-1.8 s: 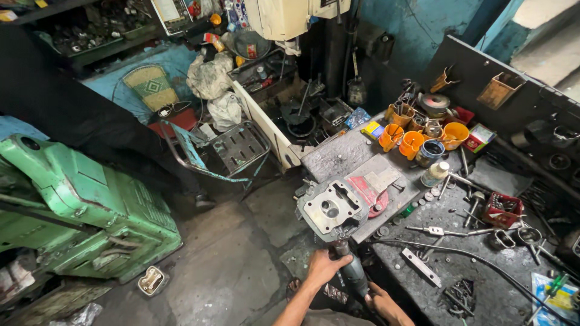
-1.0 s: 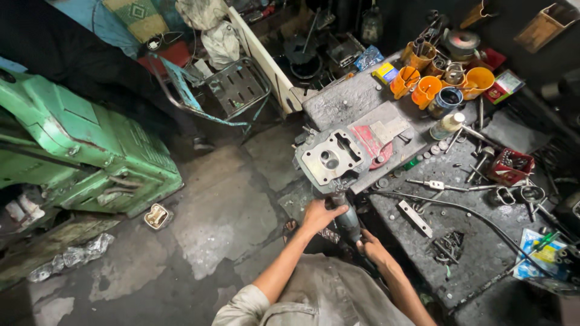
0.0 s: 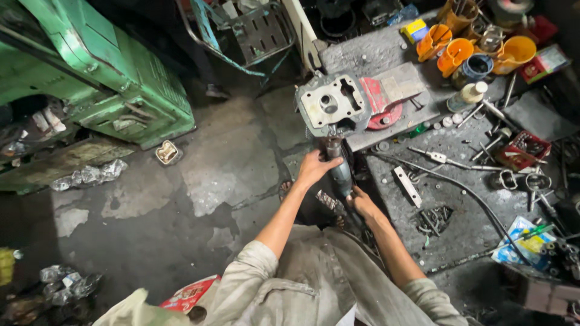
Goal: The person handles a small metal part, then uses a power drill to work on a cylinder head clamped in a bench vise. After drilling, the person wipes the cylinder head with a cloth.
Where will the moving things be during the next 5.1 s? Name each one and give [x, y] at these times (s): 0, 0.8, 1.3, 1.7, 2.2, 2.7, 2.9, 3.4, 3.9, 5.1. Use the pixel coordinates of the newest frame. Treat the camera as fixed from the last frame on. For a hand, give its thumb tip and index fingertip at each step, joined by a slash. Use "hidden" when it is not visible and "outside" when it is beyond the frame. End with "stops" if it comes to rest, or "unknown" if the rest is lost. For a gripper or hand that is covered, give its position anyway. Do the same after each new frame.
left hand: [340, 161]/[330, 153] [338, 162]/[332, 153] [338, 160]/[332, 153] [337, 160]/[329, 158] [343, 177]/[340, 168] [349, 189]/[330, 172] [347, 189]/[332, 169] stops

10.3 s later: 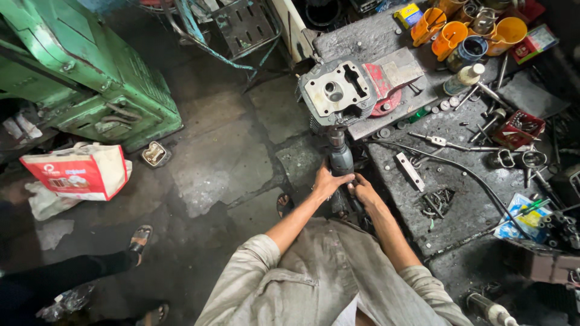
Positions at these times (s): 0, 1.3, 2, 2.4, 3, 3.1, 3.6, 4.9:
right hand: [347, 185]/[347, 172] [347, 185]/[348, 172] [354, 174]/[342, 181] [352, 177]/[347, 185] [349, 182]/[344, 180] [348, 184]/[342, 178] stops

